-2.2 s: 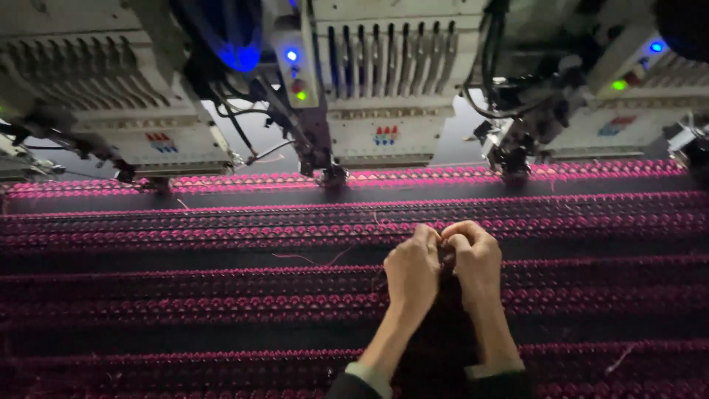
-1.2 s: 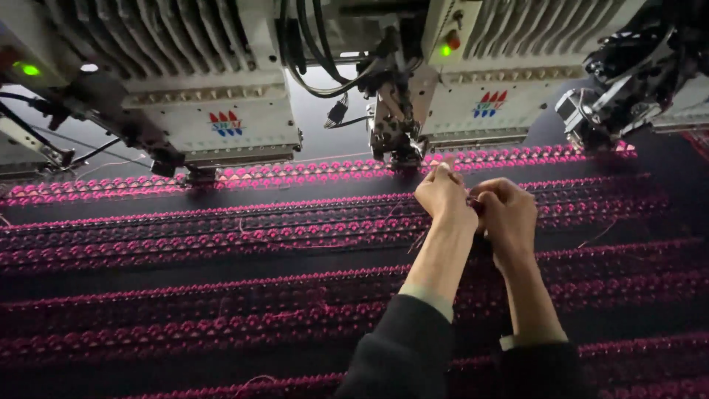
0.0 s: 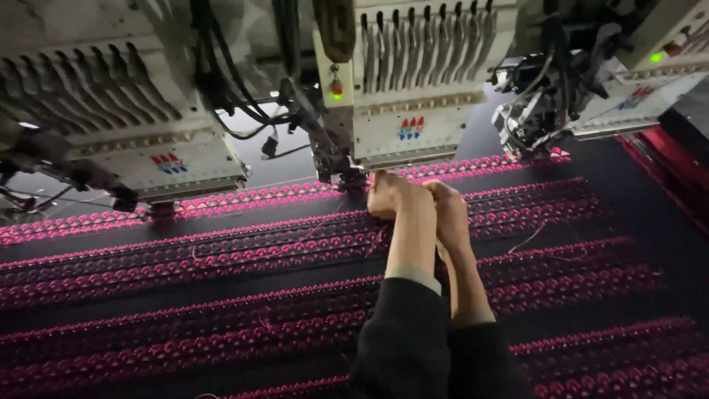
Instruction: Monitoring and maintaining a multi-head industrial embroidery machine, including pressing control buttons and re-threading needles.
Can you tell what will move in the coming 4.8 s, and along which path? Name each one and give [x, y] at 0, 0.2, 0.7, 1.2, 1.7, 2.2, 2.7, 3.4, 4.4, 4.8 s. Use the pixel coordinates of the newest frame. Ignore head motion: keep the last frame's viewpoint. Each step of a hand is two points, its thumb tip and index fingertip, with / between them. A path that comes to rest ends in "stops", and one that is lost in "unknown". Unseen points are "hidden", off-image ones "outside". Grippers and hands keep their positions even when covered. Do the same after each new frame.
loose pink thread strands: [378, 236] [379, 246] [401, 255] [411, 258] [404, 252] [415, 249] [417, 251] [345, 301] [317, 235] [320, 241]
left hand: [387, 173]/[391, 174] [393, 180]/[398, 188] [429, 281]/[424, 278] [399, 235]/[414, 230] [393, 232]/[399, 242] [397, 161]/[409, 165] [398, 165]/[412, 161] [285, 291]/[288, 277] [305, 180]/[300, 175] [297, 208]/[307, 207]
right hand: [419, 199]/[414, 192] [426, 202]/[419, 192] [402, 235]/[384, 245] [427, 271]/[410, 271] [422, 243]/[402, 239] [405, 227]/[390, 229] [408, 232]/[399, 243] [396, 226]/[390, 224] [389, 247]/[384, 242] [386, 244]/[382, 242]

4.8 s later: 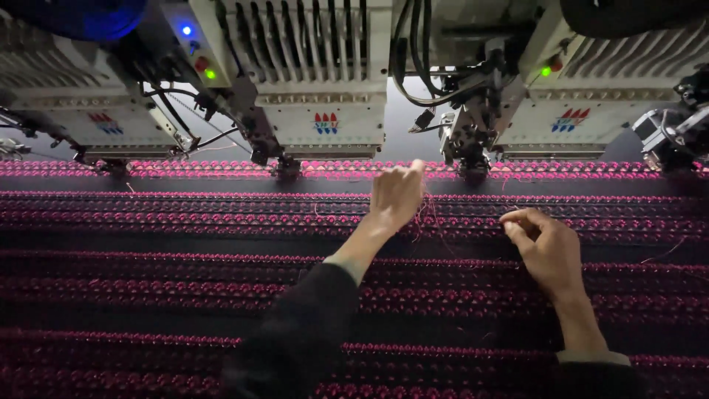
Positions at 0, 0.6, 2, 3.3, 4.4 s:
left hand: [411, 177]/[419, 177] [434, 318]/[446, 323] outside unknown
right hand: [508, 223]/[502, 221] [465, 278]/[462, 245] [541, 331]/[549, 313] unknown

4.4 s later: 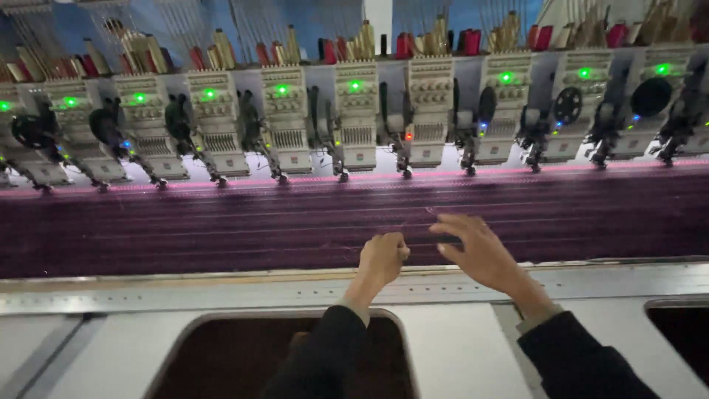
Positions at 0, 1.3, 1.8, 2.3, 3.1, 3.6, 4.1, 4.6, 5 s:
left hand: [403, 256]/[403, 256] [404, 232]/[403, 235] [416, 194]/[415, 191] [418, 192]/[417, 191] [423, 205]/[422, 207] [415, 193]/[416, 194] [418, 189]/[421, 187] [414, 191]/[418, 191] [413, 197]/[416, 199]
right hand: [437, 250]/[429, 233] [427, 232]/[429, 228] [424, 201]/[430, 199] [428, 203]/[432, 203] [427, 192]/[422, 188] [424, 194]/[420, 195] [423, 196]/[419, 197] [416, 181]/[412, 181] [427, 184]/[427, 184]

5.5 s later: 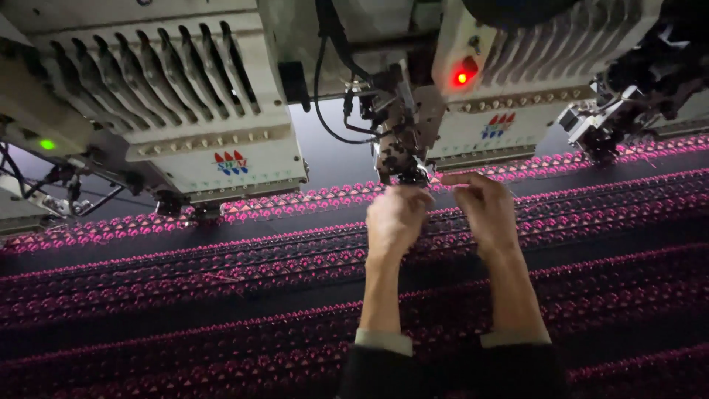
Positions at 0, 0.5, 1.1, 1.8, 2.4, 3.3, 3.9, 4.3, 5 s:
left hand: [426, 208]/[436, 201] [426, 206]/[436, 184] [432, 200]/[435, 184] [437, 198]/[437, 186] [442, 201]/[436, 185] [440, 194]/[438, 189] [439, 190]/[438, 188] [440, 191]/[438, 188] [440, 196]/[437, 194]
right hand: [455, 196]/[442, 182] [467, 196]/[454, 179] [462, 199]/[444, 179] [452, 199]/[434, 168] [451, 189]/[442, 169] [450, 195]/[434, 174] [449, 191]/[437, 167] stops

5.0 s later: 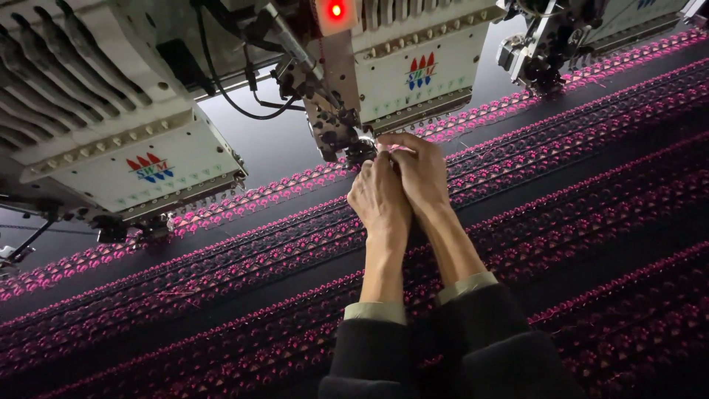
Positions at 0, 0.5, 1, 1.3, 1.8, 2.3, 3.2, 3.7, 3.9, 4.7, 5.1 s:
thin embroidery thread: [381, 145] [381, 143] [380, 142] [385, 140] [386, 141] [387, 139] [386, 143] [398, 164] [410, 176] [412, 192] [397, 171]
left hand: [392, 163]/[392, 162] [389, 156]/[392, 159] [386, 164]/[389, 161] [392, 165]/[393, 155] [384, 165]/[392, 158] [382, 162]/[390, 149] [388, 166]/[393, 152] [391, 167]/[387, 149] [394, 167]/[386, 149] [389, 163]/[400, 152] [387, 182]/[408, 172]
right hand: [397, 150]/[379, 133] [394, 147]/[385, 132] [381, 136]/[391, 128] [393, 128]/[399, 127] [386, 139]/[394, 137] [392, 131]/[405, 128] [393, 147]/[383, 135] [411, 163]/[398, 161] [420, 173]/[407, 169] [432, 201]/[417, 210] [399, 172]/[380, 150]

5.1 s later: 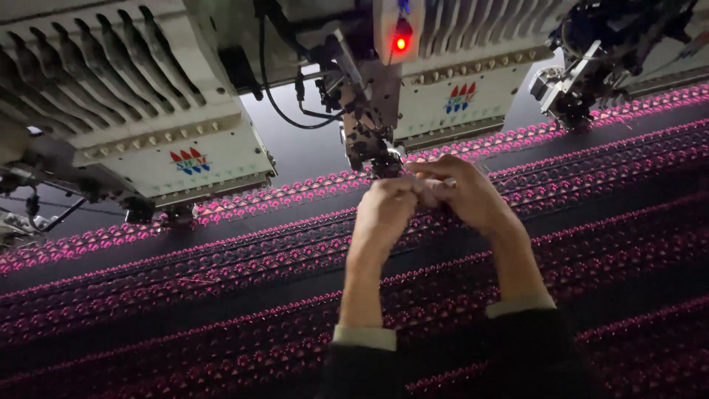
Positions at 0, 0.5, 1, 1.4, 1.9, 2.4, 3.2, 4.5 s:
thin embroidery thread: [419, 186] [427, 204] [424, 196] [430, 207] [423, 217] [428, 201] [419, 209] hidden
left hand: [409, 195]/[429, 188] [401, 178]/[414, 169] [399, 197]/[418, 199] [410, 194]/[423, 203] [398, 210]/[416, 205] [415, 221]/[435, 230] [411, 188]/[420, 176] unknown
right hand: [421, 187]/[405, 164] [432, 225]/[432, 224] [425, 203]/[422, 208] [436, 223]/[436, 227] [445, 214]/[432, 231] [427, 199]/[409, 173] [430, 242]/[421, 247] unknown

